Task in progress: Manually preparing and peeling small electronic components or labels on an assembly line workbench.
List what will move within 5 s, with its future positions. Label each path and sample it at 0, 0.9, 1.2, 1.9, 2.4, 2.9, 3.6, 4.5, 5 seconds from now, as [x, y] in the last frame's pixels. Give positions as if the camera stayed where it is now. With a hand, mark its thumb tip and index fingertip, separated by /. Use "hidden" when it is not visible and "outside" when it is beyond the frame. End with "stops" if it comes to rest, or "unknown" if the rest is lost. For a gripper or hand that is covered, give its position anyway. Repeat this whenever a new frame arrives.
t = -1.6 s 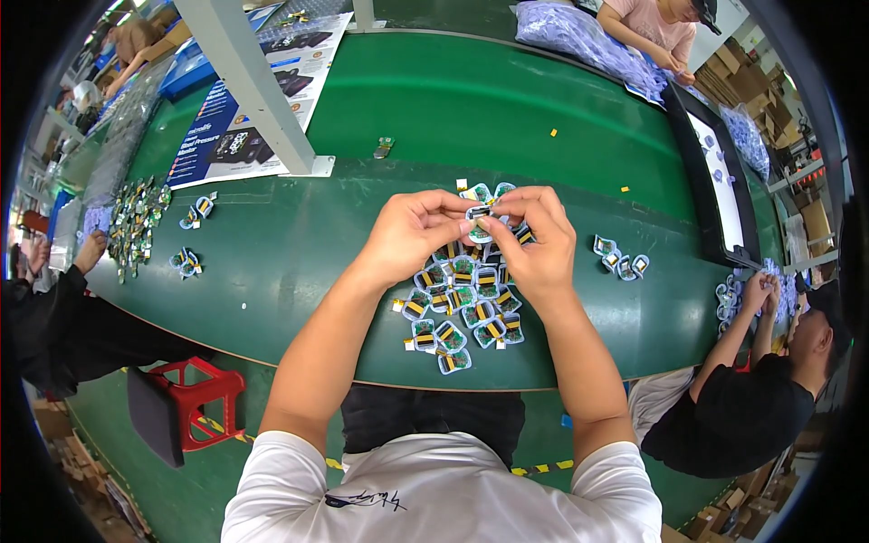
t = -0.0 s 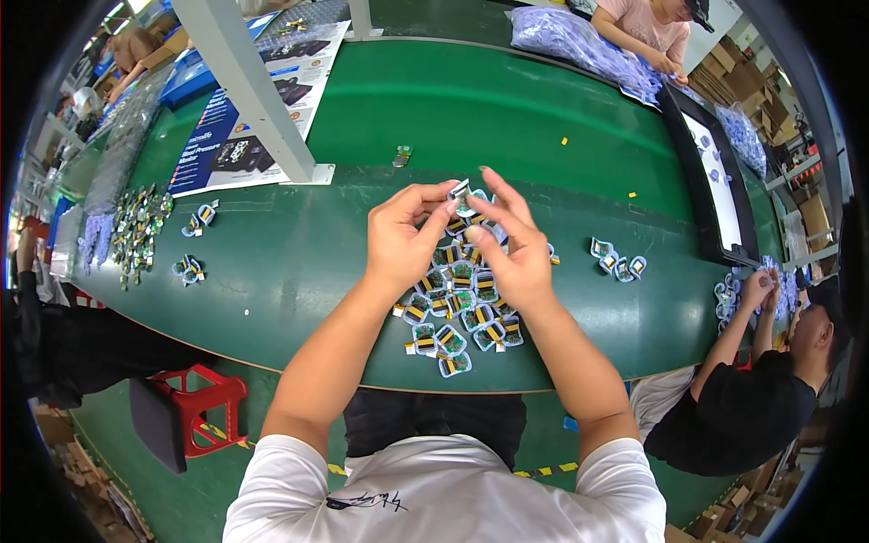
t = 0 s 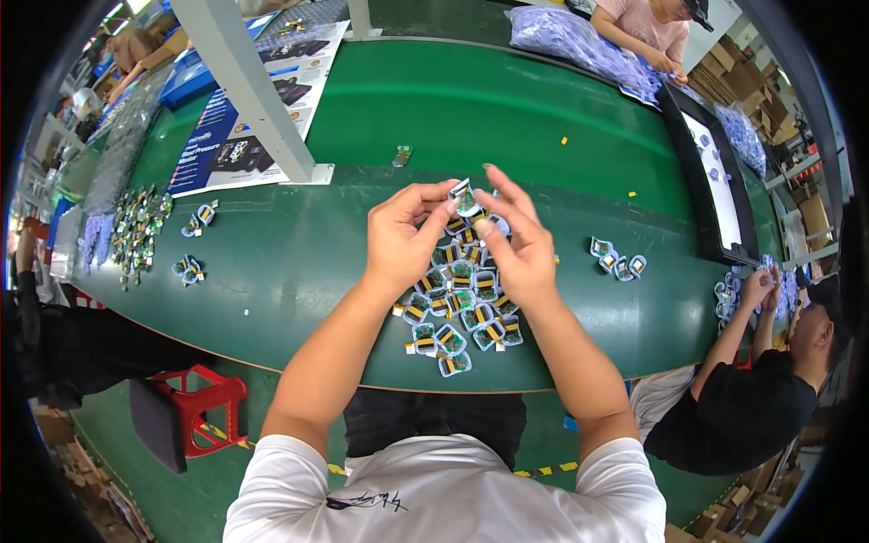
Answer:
small pale blue display module: [464, 200] [475, 207] [476, 209] [501, 233] [578, 238] stops
bare green circuit board: [402, 156] [402, 156] [402, 156] [402, 156] [430, 155] [419, 143] [177, 250] hidden hidden
left hand: [450, 206]/[454, 187] [457, 216]/[461, 196] [456, 219]/[461, 198] [474, 230]/[475, 195] [433, 162]/[409, 154] [407, 145]/[408, 151] [172, 251]/[179, 248] [439, 205]/[437, 193] [486, 183]/[487, 179]
right hand: [478, 230]/[475, 196] [481, 230]/[484, 210] [478, 232]/[482, 217] [507, 232]/[509, 218] [581, 225]/[590, 213] [577, 207]/[587, 193] [574, 195]/[580, 183] [524, 212]/[526, 199] [508, 214]/[511, 199]

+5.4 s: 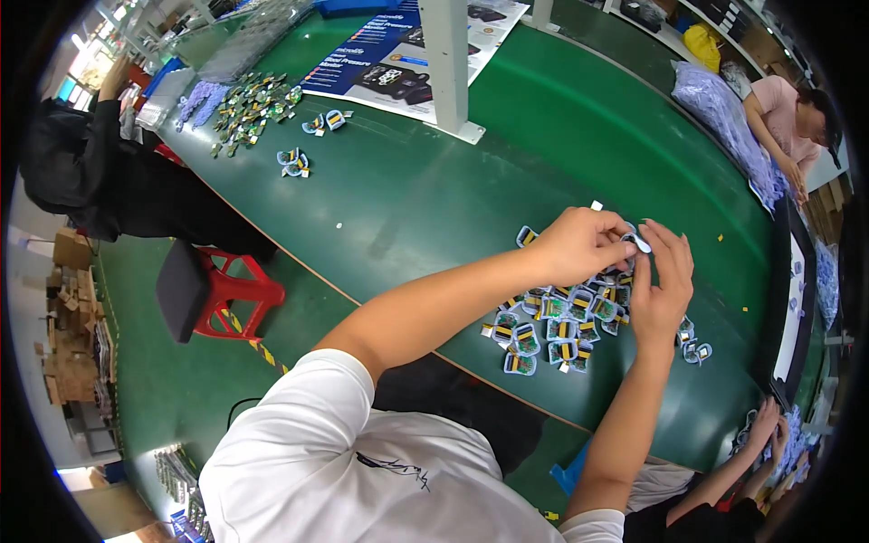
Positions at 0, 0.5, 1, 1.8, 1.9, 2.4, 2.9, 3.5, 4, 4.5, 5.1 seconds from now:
small pale blue display module: [635, 244] [615, 241] [613, 234] [615, 232] [614, 233] [607, 224] [617, 261] [608, 252] [582, 248] [581, 204] [588, 210]
tiny yellow backing strip: hidden hidden hidden hidden hidden hidden [652, 256] [650, 250] [667, 225] [676, 211] [703, 215]
left hand: [629, 248]/[631, 245] [607, 233]/[621, 227] [599, 223]/[621, 215] [605, 230]/[617, 218] [606, 232]/[617, 223] [602, 222]/[607, 226] [604, 246]/[614, 242] [598, 242]/[604, 234] [573, 240]/[582, 235] [574, 200]/[579, 193] [575, 202]/[583, 197]
right hand: [644, 251]/[647, 231] [620, 272]/[614, 251] [650, 254]/[675, 225] [613, 261]/[625, 237] [613, 259]/[626, 234] [614, 255]/[622, 226] [632, 257]/[630, 256] [619, 253]/[618, 252] [589, 257]/[595, 250] [672, 218]/[672, 198] [602, 248]/[603, 233]

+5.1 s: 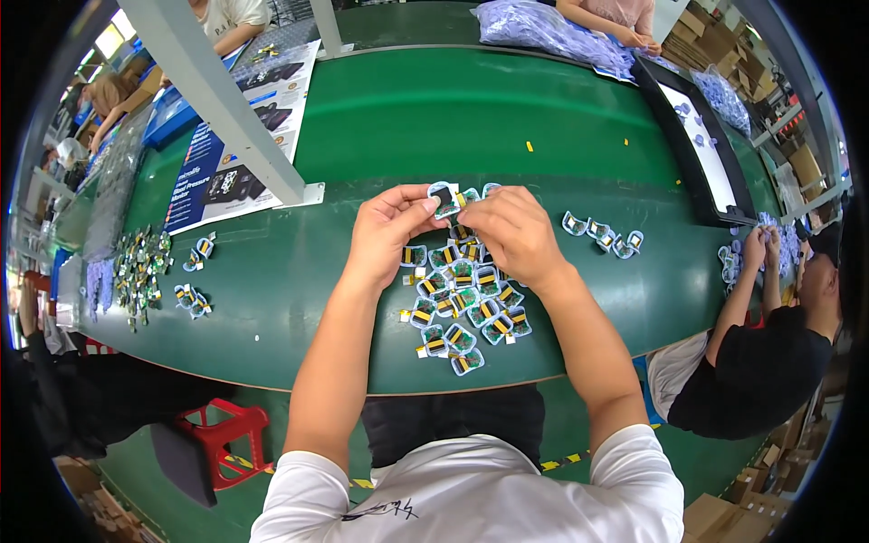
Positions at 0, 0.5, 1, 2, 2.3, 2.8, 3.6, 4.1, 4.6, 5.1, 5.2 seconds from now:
small pale blue display module: [444, 200] [450, 215] [463, 221] [463, 222] [466, 224] [459, 209] [549, 186] [598, 229] [596, 226] stops
left hand: [429, 201]/[436, 190] [444, 212]/[448, 199] [449, 218]/[460, 202] [454, 220]/[458, 212] [456, 224]/[458, 215] [450, 216]/[451, 205] [439, 206]/[438, 194] [455, 205]/[467, 177] [428, 218]/[444, 206] [409, 238]/[409, 230] [411, 238]/[411, 231]
right hand: [477, 223]/[467, 212] [471, 234]/[467, 224] [482, 222]/[477, 212] [479, 222]/[481, 214] [481, 218]/[483, 211] [470, 228]/[471, 213] [550, 188]/[549, 174] [599, 224]/[591, 212] [530, 203]/[526, 193] [516, 207]/[514, 197] [514, 207]/[512, 197]

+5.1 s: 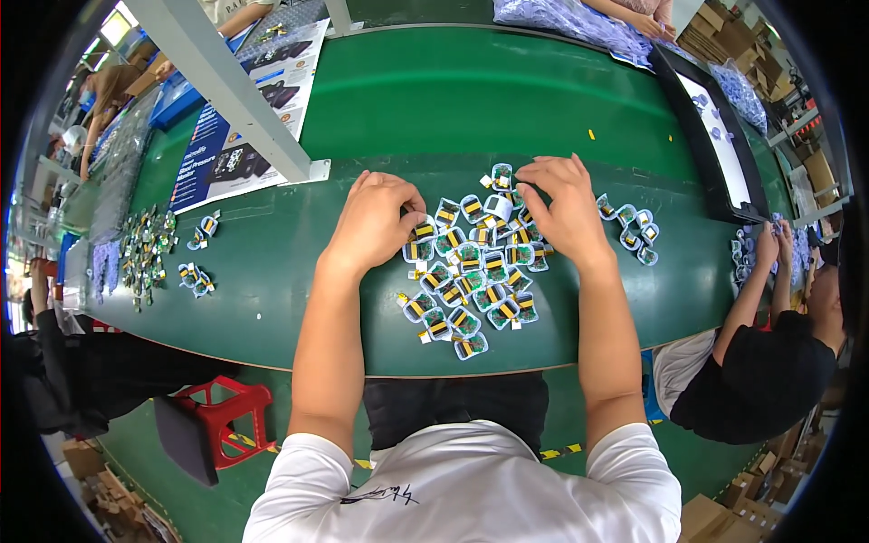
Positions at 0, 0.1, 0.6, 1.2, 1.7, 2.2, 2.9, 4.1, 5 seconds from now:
small pale blue display module: [424, 227] [424, 227] [425, 186] [488, 194] [480, 199] [474, 203] [475, 206] [464, 191] [456, 188]
left hand: [415, 217]/[416, 210] [417, 218]/[418, 211] [413, 179]/[418, 167] [465, 197]/[471, 178] [474, 211]/[475, 200] [457, 206]/[465, 191] [457, 203]/[472, 187] [460, 193]/[465, 187] [453, 191]/[459, 188]
right hand: [527, 189]/[525, 179] [525, 189]/[523, 179] [499, 195]/[495, 174] [481, 199]/[479, 192] [490, 198]/[491, 179] [470, 231]/[468, 206] [512, 204]/[507, 188] [488, 213]/[474, 185] [464, 218]/[461, 187]

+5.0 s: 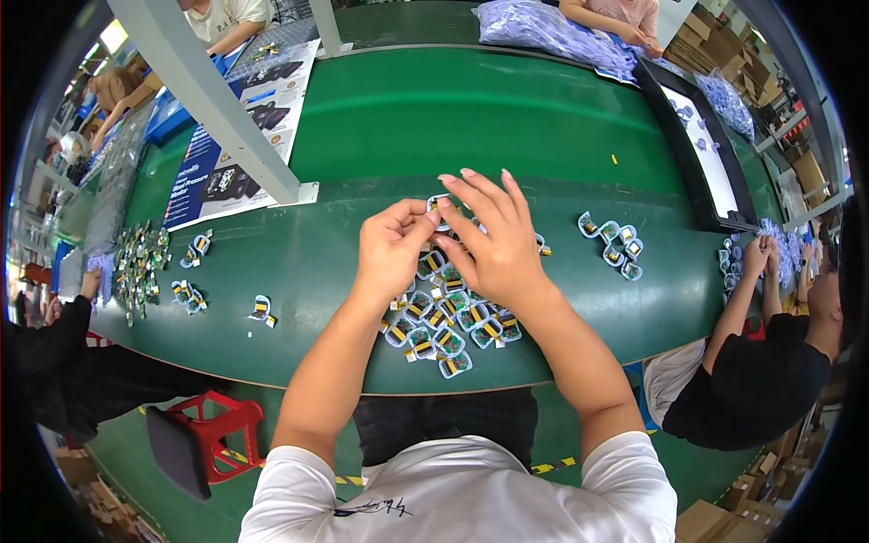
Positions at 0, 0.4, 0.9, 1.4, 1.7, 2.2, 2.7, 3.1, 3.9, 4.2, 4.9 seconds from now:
small pale blue display module: [440, 210] [445, 213] [443, 213] [453, 222] [460, 233] [464, 234] [475, 241] [474, 241] [461, 237] [449, 215] [447, 214]
left hand: [438, 213]/[443, 210] [441, 215]/[445, 213] [439, 215]/[444, 211] [444, 222]/[450, 221] [454, 235]/[459, 236] [450, 229]/[455, 226] [451, 237]/[457, 233] [453, 241]/[457, 234] [452, 235]/[455, 226] [437, 214]/[440, 205] [436, 213]/[440, 204]
right hand: [448, 240]/[444, 209] [453, 237]/[452, 211] [449, 240]/[452, 210] [469, 223]/[464, 202] [466, 229]/[462, 217] [476, 227]/[473, 217] [479, 230]/[476, 220] [478, 231]/[476, 223] [479, 221]/[477, 216] [538, 161]/[530, 147] [489, 223]/[484, 213]

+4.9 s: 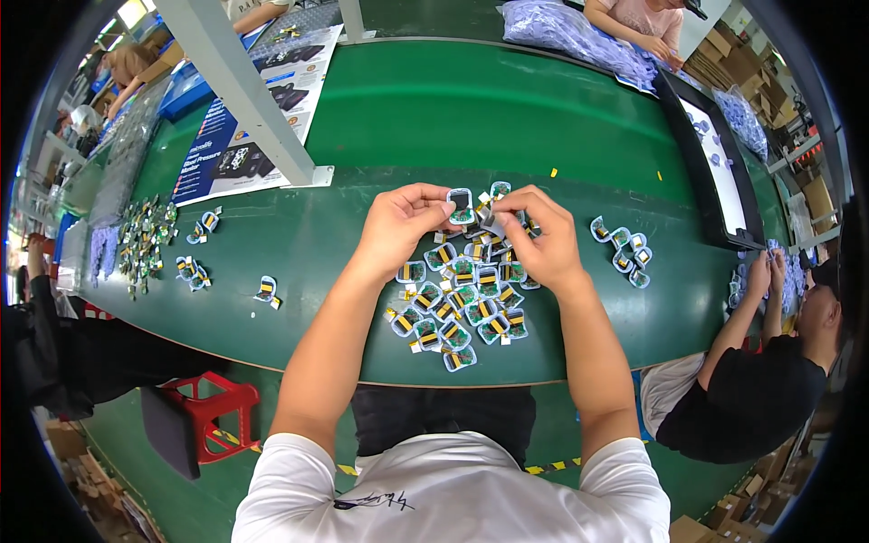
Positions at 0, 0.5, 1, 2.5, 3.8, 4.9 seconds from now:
small pale blue display module: [460, 206] [467, 213] [472, 221] [471, 208] [580, 234] [591, 231]
left hand: [449, 205]/[454, 197] [455, 211]/[461, 202] [461, 218]/[469, 206] [457, 211]/[461, 196] [440, 219]/[453, 203] [468, 216]/[469, 206]
right hand: [502, 219]/[498, 208] [490, 230]/[487, 217] [485, 223]/[489, 210] [480, 225]/[484, 208] [584, 230]/[591, 219] [487, 215]/[487, 202]

